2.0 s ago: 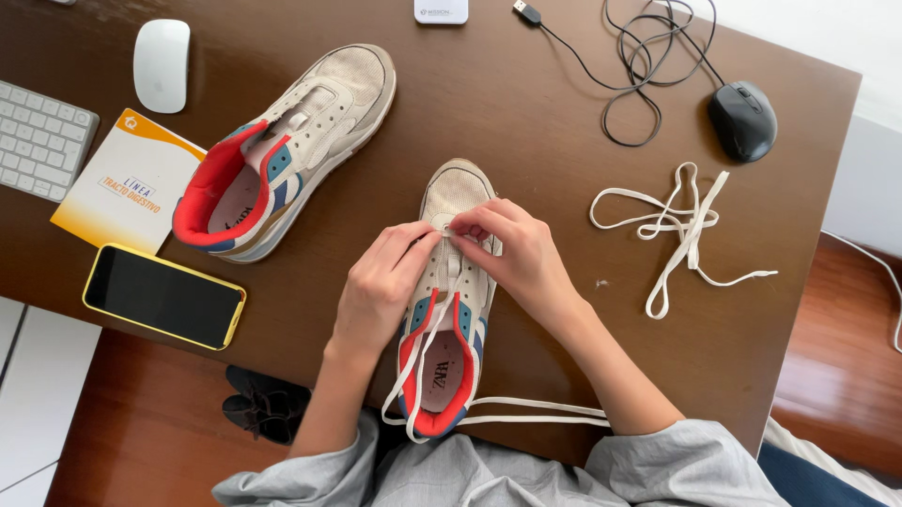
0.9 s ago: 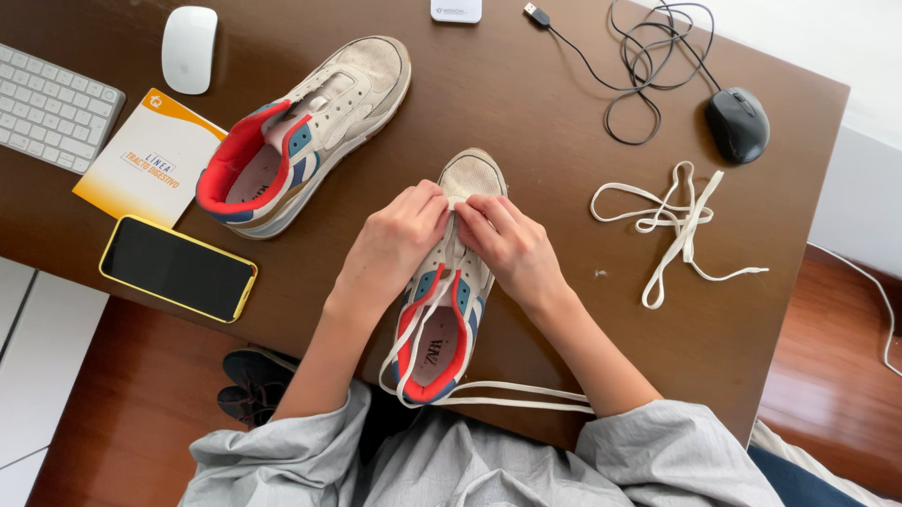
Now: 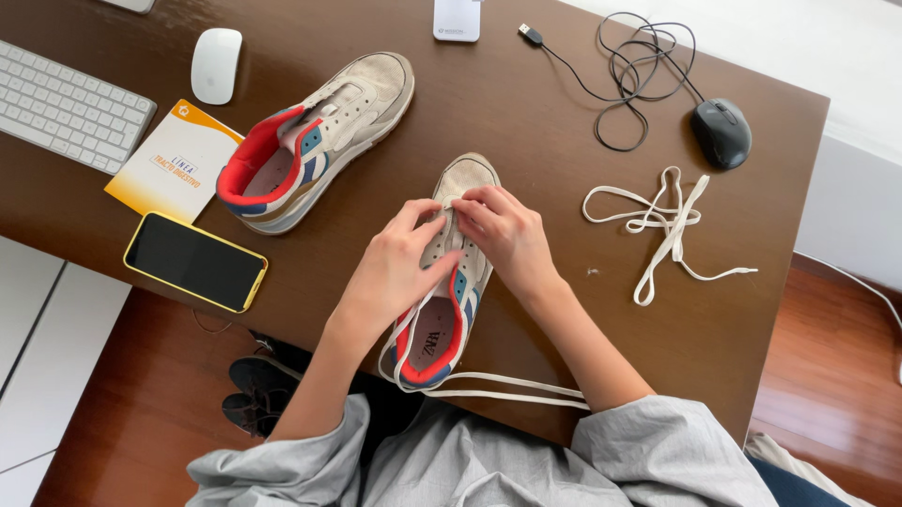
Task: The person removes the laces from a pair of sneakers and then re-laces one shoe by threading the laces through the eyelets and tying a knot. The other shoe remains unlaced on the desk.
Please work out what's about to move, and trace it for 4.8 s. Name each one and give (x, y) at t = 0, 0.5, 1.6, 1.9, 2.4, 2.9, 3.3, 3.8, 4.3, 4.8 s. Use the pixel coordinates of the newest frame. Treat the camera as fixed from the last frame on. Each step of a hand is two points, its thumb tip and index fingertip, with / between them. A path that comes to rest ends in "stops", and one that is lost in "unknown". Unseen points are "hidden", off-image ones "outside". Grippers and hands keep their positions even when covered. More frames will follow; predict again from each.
beige sneaker with red lining: (448, 279) (447, 272) (452, 271) (455, 270) (448, 270) (449, 271) (431, 275) stops
white shoelace: (445, 242) (444, 218) (448, 234) (458, 215) (443, 230) (451, 214) (434, 251) (435, 241) (436, 247) (444, 234)
left hand: (455, 254)/(445, 215) (428, 238)/(433, 216) (418, 264)/(425, 242) (420, 266)/(427, 247) (423, 257)/(422, 246) (443, 240)/(441, 219) (441, 204)/(445, 200) (437, 196)/(437, 190) (436, 217)/(437, 206) (435, 239)/(434, 215)
right hand: (460, 218)/(456, 203) (462, 211)/(459, 199) (456, 216)/(448, 204) (477, 197)/(469, 184) (460, 222)/(456, 213) (463, 209)/(457, 185) (466, 206)/(474, 172) (469, 219)/(474, 198) (462, 222)/(468, 215) (470, 242)/(460, 225)

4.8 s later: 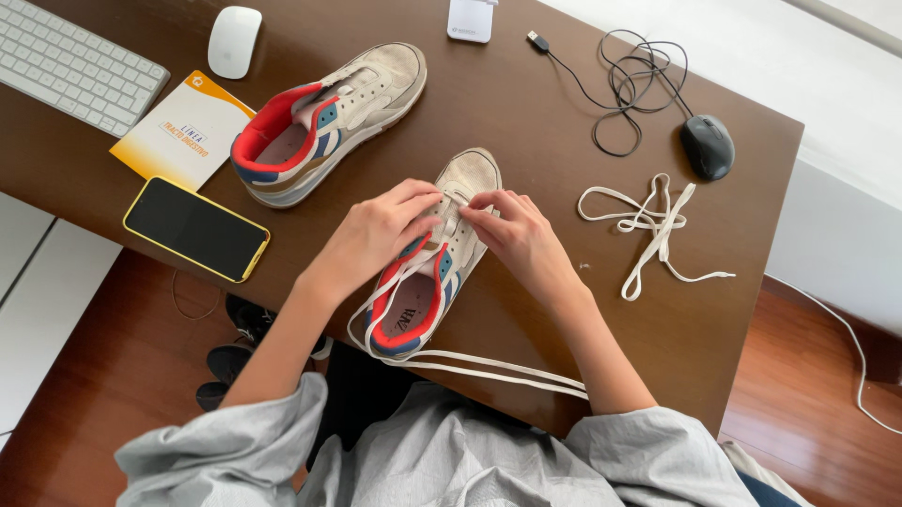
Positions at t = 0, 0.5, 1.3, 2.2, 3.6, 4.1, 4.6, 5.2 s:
white shoelace: (445, 218) (444, 238) (437, 212) (391, 208) (406, 219) (369, 211) (323, 234) (381, 287)
left hand: (437, 222)/(436, 199) (404, 253)/(414, 238) (411, 226)/(417, 207) (339, 205)/(343, 200) (394, 246)/(402, 260) (307, 225)/(329, 240) (120, 295)/(166, 299) (368, 300)/(377, 305)
right hand: (470, 228)/(462, 210) (476, 229)/(464, 225) (480, 201)/(465, 188) (455, 237)/(455, 186) (457, 216)/(458, 211) (459, 221)/(454, 220) (453, 217)/(451, 209) (404, 287)/(404, 284)

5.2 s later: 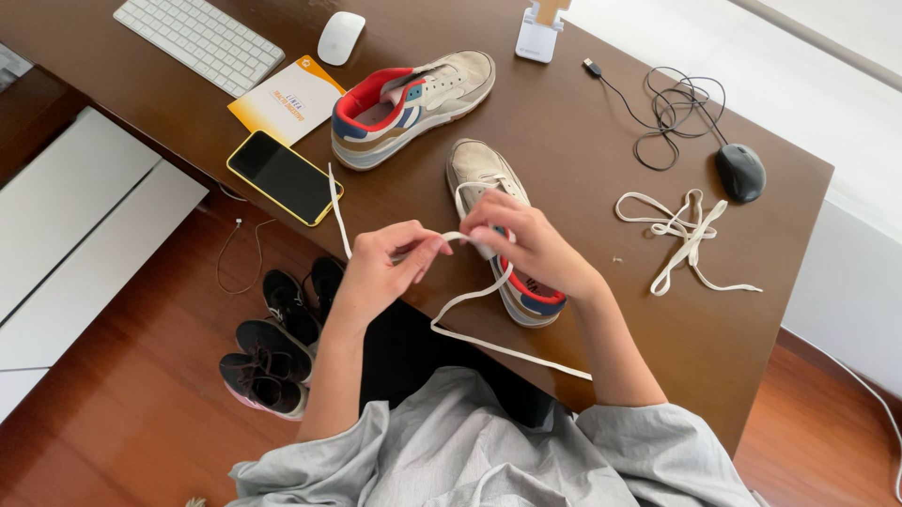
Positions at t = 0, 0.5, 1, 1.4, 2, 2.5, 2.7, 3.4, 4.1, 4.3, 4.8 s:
beige sneaker with red lining: (500, 230) (500, 230) (500, 230) (518, 234) (518, 231) (519, 233) (517, 232) (515, 235) (514, 237) (514, 232) (517, 225)
white shoelace: (454, 235) (501, 181) (507, 176) (506, 156) (514, 153) (509, 152) (506, 152) (510, 153) (499, 149) (524, 154) (545, 142)
left hand: (440, 245)/(446, 252) (371, 240)/(377, 250) (434, 226)/(441, 228) (473, 175)/(476, 162) (481, 183)/(483, 175) (472, 194)/(469, 189) (474, 193)/(473, 190) (482, 198)/(481, 188) (489, 204)/(487, 185) (516, 243)/(484, 167) (493, 226)/(497, 178)
right hand: (476, 236)/(473, 237) (602, 140)/(615, 148) (610, 109)/(621, 98) (503, 193)/(506, 184) (498, 202)/(499, 181) (498, 201)/(499, 176) (498, 202)/(499, 175) (503, 203)/(502, 172) (501, 202)/(497, 156) (504, 196)/(507, 165) (518, 188)/(528, 175)

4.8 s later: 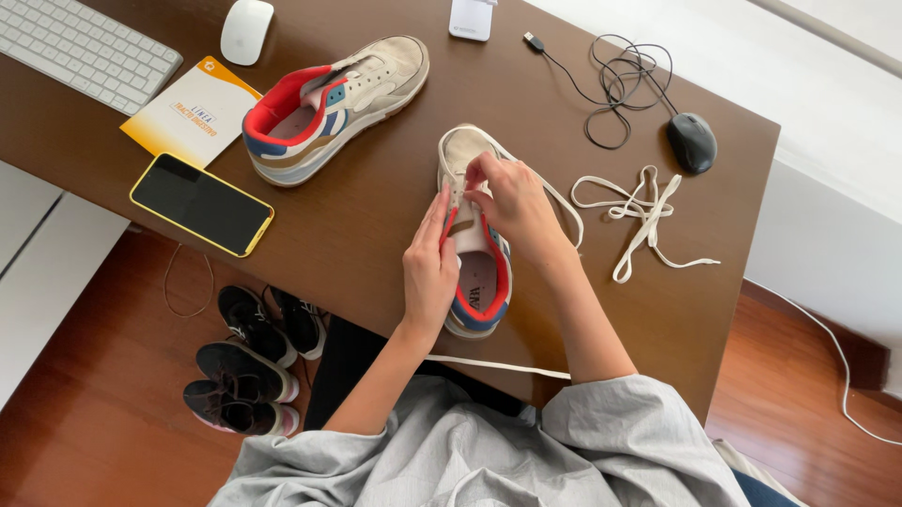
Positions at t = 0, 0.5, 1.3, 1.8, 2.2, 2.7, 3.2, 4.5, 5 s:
beige sneaker with red lining: (471, 234) (457, 212) stops
white shoelace: (490, 141) (487, 195) (523, 182) (520, 185) (454, 158) (452, 154) (455, 180) (457, 168) (457, 166)
left hand: (447, 235)/(444, 184) (433, 209)/(435, 166) (431, 206)/(437, 167) (431, 206)/(436, 164) (436, 211)/(434, 160) (436, 214)/(438, 162) (438, 210)/(432, 164) (441, 196)/(429, 159) (444, 152)/(458, 127)
right hand: (468, 192)/(476, 178) (539, 236)/(505, 216) (679, 202)/(650, 200) (726, 174)/(708, 176) (451, 173)/(458, 155) (455, 170)/(459, 157) (479, 198)/(469, 192) (483, 188)/(491, 162) (466, 179)/(469, 171)

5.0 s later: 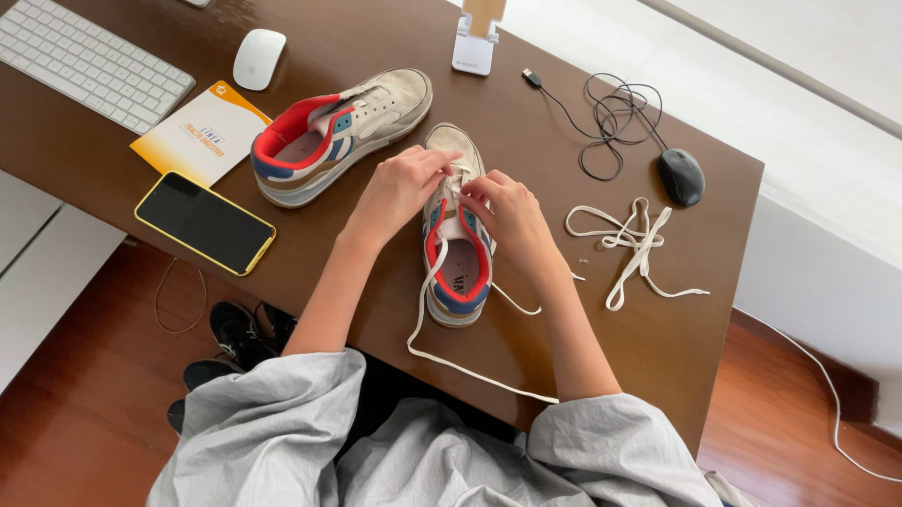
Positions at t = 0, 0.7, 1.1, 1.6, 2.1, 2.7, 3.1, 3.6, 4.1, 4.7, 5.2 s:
white shoelace: (454, 189) (451, 188) (451, 186) (450, 184) (452, 181) (465, 187) (470, 192) (469, 192) (480, 194) (463, 214) (443, 213)
left hand: (441, 176)/(455, 152) (435, 176)/(439, 168) (433, 183)/(434, 171) (437, 170)/(435, 161) (455, 223)/(429, 161) (425, 208)/(431, 168) (428, 212)/(452, 183) (426, 210)/(442, 171) (425, 212)/(441, 174) (443, 199)/(456, 175) (435, 192)/(441, 171)
right hand: (462, 201)/(465, 193) (462, 202)/(465, 196) (462, 201)/(467, 196) (462, 202)/(466, 196) (464, 193)/(473, 188) (487, 207)/(481, 209) (491, 209)/(496, 209) (486, 209)/(489, 208) (503, 210)/(506, 218) (470, 229)/(465, 238) (459, 191)/(459, 183)

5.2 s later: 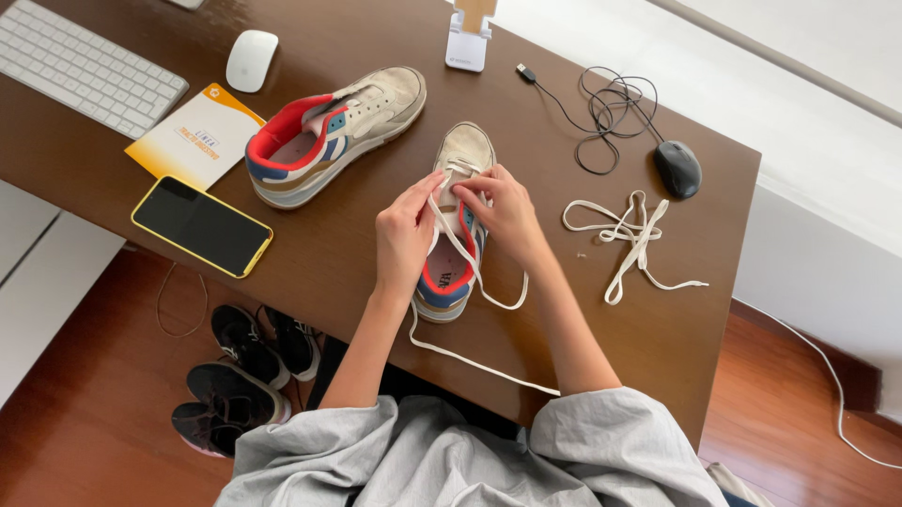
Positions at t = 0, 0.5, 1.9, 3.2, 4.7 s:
beige sneaker with red lining: (454, 224) (453, 225) (460, 225) (478, 240) (463, 242)
white shoelace: (443, 214) (450, 204) (464, 196) (505, 193) (504, 179)
left hand: (434, 193)/(440, 172) (437, 194)/(440, 175) (439, 204)/(459, 178) (452, 228)/(493, 191) (456, 172)/(464, 158)
right hand: (458, 191)/(458, 183) (453, 186)/(456, 180) (450, 185)/(454, 180) (559, 143)/(542, 161) (556, 189)/(551, 219)

